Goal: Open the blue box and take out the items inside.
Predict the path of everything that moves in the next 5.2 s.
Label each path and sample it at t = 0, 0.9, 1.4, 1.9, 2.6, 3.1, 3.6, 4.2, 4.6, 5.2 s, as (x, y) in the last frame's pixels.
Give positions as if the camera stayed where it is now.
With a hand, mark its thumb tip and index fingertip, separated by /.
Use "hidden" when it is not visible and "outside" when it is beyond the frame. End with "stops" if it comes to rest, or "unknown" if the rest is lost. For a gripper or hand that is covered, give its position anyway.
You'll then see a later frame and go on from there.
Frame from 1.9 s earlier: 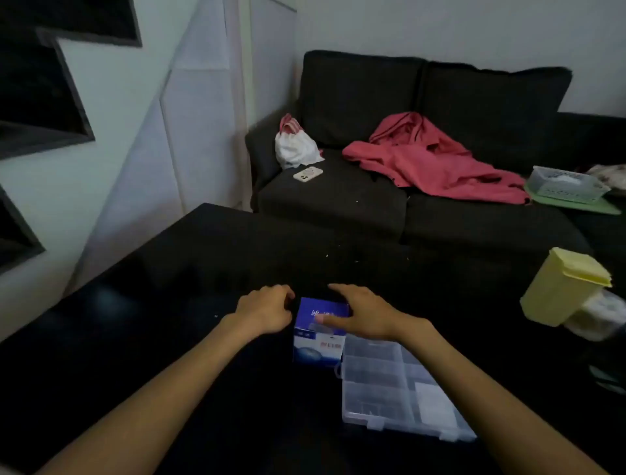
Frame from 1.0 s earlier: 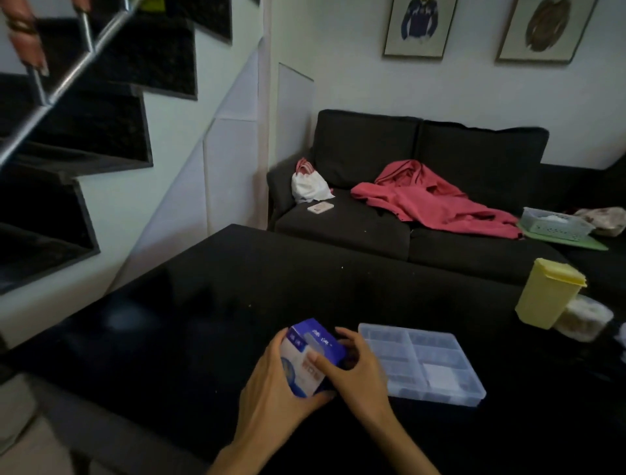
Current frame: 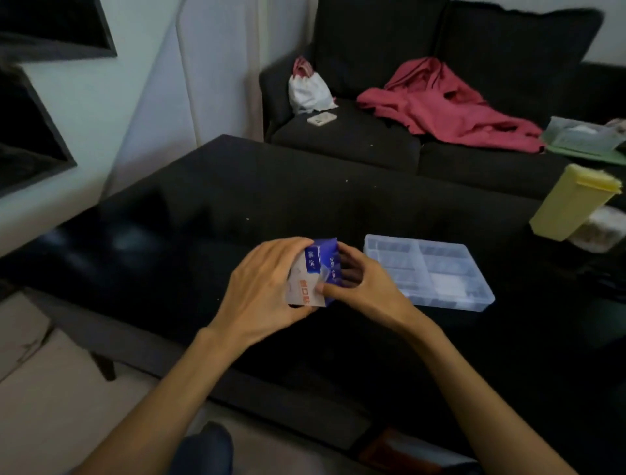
blue bandage box: (313, 273) (315, 277) (312, 265) (315, 261) (316, 264) (313, 233) stops
transparent compartment storage box: (427, 272) (427, 272) (427, 272) (427, 272) (427, 272) (427, 272) (427, 272) (382, 267) stops
left hand: (328, 304)/(309, 240) (324, 308)/(316, 240) (315, 300)/(304, 232) (331, 263)/(286, 235) (274, 243)/(274, 242) (269, 213)/(253, 219) (386, 306)/(396, 265) (371, 299)/(370, 267) (363, 293)/(365, 265) (349, 298)/(363, 273)
right hand: (318, 286)/(331, 240) (328, 278)/(334, 244) (346, 258)/(357, 232) (347, 253)/(342, 244) (358, 241)/(365, 236) (376, 243)/(372, 236) (441, 307)/(438, 323) (414, 283)/(404, 299) (412, 285)/(405, 304) (415, 287)/(413, 303)

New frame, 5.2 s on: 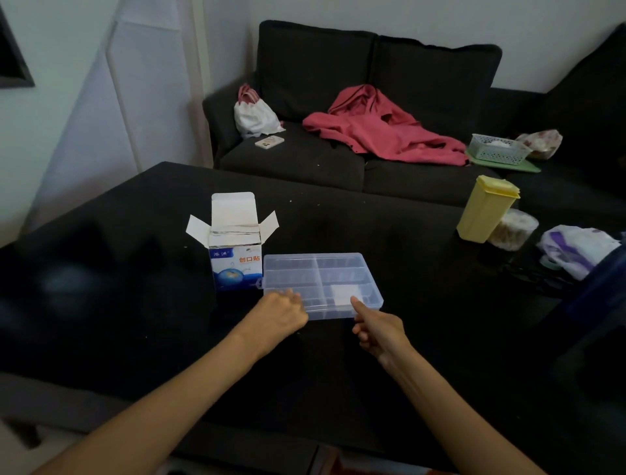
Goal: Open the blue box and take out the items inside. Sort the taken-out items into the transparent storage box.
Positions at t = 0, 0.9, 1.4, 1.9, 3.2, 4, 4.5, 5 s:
blue bandage box: (236, 259) (236, 259) (236, 259) (236, 259) (221, 284) (227, 279) (217, 271) (217, 271)
transparent compartment storage box: (321, 285) (328, 298) (328, 302) (333, 301) (320, 310) stops
bunch of wrapped bandages: hidden hidden hidden hidden (225, 253) (260, 215) (334, 275) (342, 299)
left hand: (289, 319)/(302, 293) (284, 289)/(274, 272) (278, 308)/(265, 276) (272, 304)/(259, 289) (193, 263)/(203, 268) (193, 258)/(209, 262) (198, 247)/(183, 257) (307, 339)/(303, 298)
right hand: (351, 300)/(351, 316) (371, 268)/(360, 271) (360, 275)/(359, 262) (365, 268)/(374, 252) (230, 266)/(236, 255) (256, 223)/(252, 214) (327, 275)/(330, 267) (338, 302)/(336, 291)

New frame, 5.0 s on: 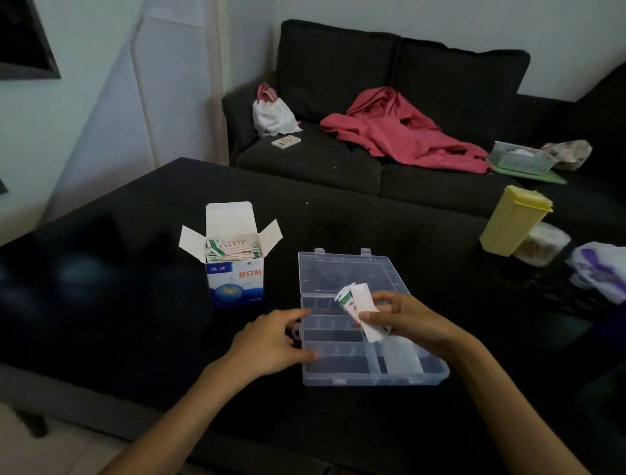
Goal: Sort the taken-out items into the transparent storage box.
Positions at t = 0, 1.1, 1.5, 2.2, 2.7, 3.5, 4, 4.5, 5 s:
bunch of wrapped bandages: (362, 309) (289, 287) (290, 288) (314, 278) (312, 287) (322, 283) (334, 303) (323, 312) (323, 321)
left hand: (324, 350)/(320, 306) (282, 275)/(290, 282) (285, 276)/(292, 283) (320, 271)/(326, 272) (313, 279)/(314, 279) (305, 270)/(309, 272) (302, 283)/(305, 273) (316, 298)/(322, 285) (313, 306)/(315, 303)
right hand: (358, 313)/(355, 300) (331, 302)/(322, 294) (332, 305)/(332, 319) (326, 278)/(321, 277) (317, 285)/(317, 285) (325, 284)/(324, 277) (344, 297)/(336, 294) (324, 312)/(328, 302) (321, 309)/(325, 305)

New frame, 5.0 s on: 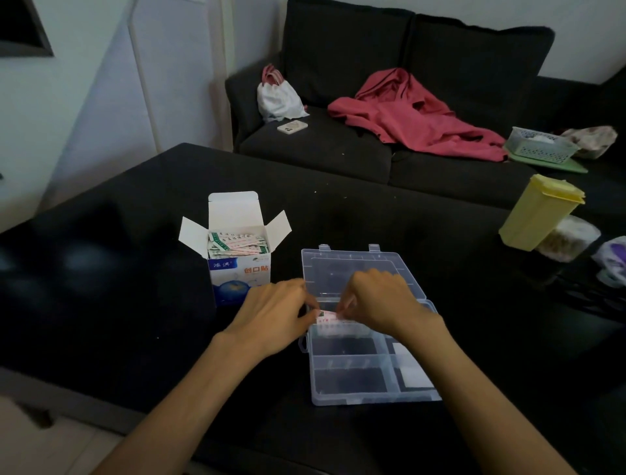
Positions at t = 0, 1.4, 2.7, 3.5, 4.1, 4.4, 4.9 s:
blue bandage box: (240, 269) (240, 269) (240, 269) (263, 294) (271, 311) (271, 309) (252, 282)
bunch of wrapped bandages: hidden hidden hidden (256, 262) (271, 266) (267, 267) (289, 220)
left hand: (324, 306)/(327, 301) (323, 313)/(326, 316) (324, 296)/(327, 289) (224, 258)/(207, 237) (232, 265)/(238, 260) (237, 268)/(240, 259) (211, 256)/(216, 246)
right hand: (333, 308)/(337, 304) (340, 311)/(345, 309) (362, 300)/(373, 294) (262, 269)/(257, 254) (274, 265)/(268, 264) (266, 270)/(266, 270) (290, 217)/(284, 217)

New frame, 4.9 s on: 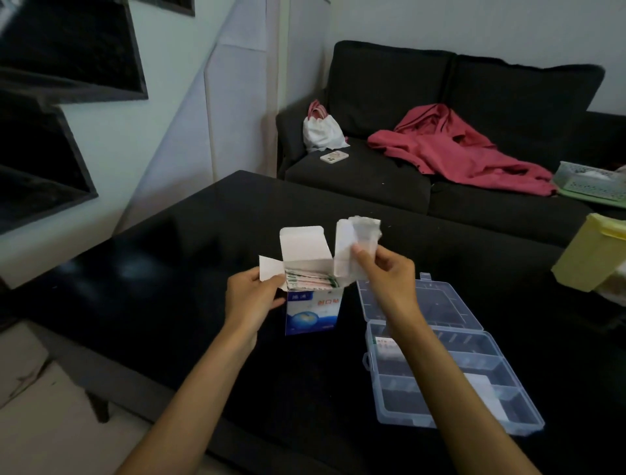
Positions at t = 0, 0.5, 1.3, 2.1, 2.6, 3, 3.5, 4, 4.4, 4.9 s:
blue bandage box: (313, 301) (312, 280) (309, 285) stops
bunch of wrapped bandages: (355, 248) (392, 268) (411, 347) (408, 328) (420, 306) (451, 298) (454, 302) (455, 302) (451, 303) (419, 316)
small bunch of wrapped bandages: hidden hidden hidden hidden (416, 339) (406, 341) (414, 366) (416, 364) (418, 375) (413, 375)
left hand: (281, 274)/(285, 266) (298, 245)/(315, 262) (414, 350)/(408, 332) (400, 331)/(402, 305) (400, 333)/(401, 309) (391, 333)/(399, 310) (406, 358)/(415, 342) (398, 356)/(409, 344) (400, 357)/(408, 349) (411, 312)/(408, 286)
right hand: (356, 245)/(352, 245) (391, 266)/(387, 263) (417, 374)/(410, 348) (407, 324)/(404, 303) (426, 306)/(416, 301) (455, 295)/(451, 288) (458, 297)/(452, 291) (460, 296)/(453, 291) (455, 298)/(448, 291) (424, 315)/(411, 314)

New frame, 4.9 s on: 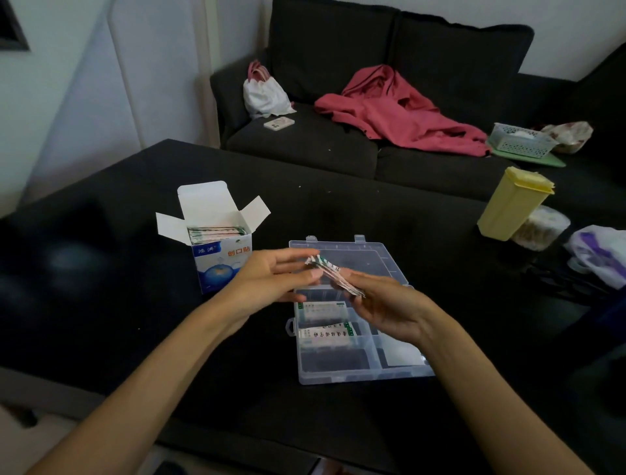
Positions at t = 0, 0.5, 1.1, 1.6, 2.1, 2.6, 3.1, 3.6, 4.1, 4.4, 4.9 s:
bunch of wrapped bandages: (335, 276) (339, 266) (333, 307) (325, 324) (322, 334) (329, 335) (324, 335) (333, 325) (325, 317) stops
left hand: (324, 272)/(324, 247) (320, 265)/(323, 249) (324, 311)/(330, 291) (323, 315)/(327, 298) (313, 314)/(314, 309) (318, 326)/(314, 321) (312, 318)/(319, 323) (318, 318)/(318, 315) (318, 309)/(317, 311) (239, 228)/(237, 214) (193, 229)/(180, 235)
right hand: (341, 275)/(330, 276) (344, 270)/(336, 280) (338, 302)/(332, 291) (338, 325)/(337, 321) (335, 326)/(330, 317) (345, 315)/(343, 314) (344, 334)/(359, 316) (347, 319)/(358, 307) (346, 311)/(352, 308) (317, 247)/(312, 237) (233, 257)/(226, 227)

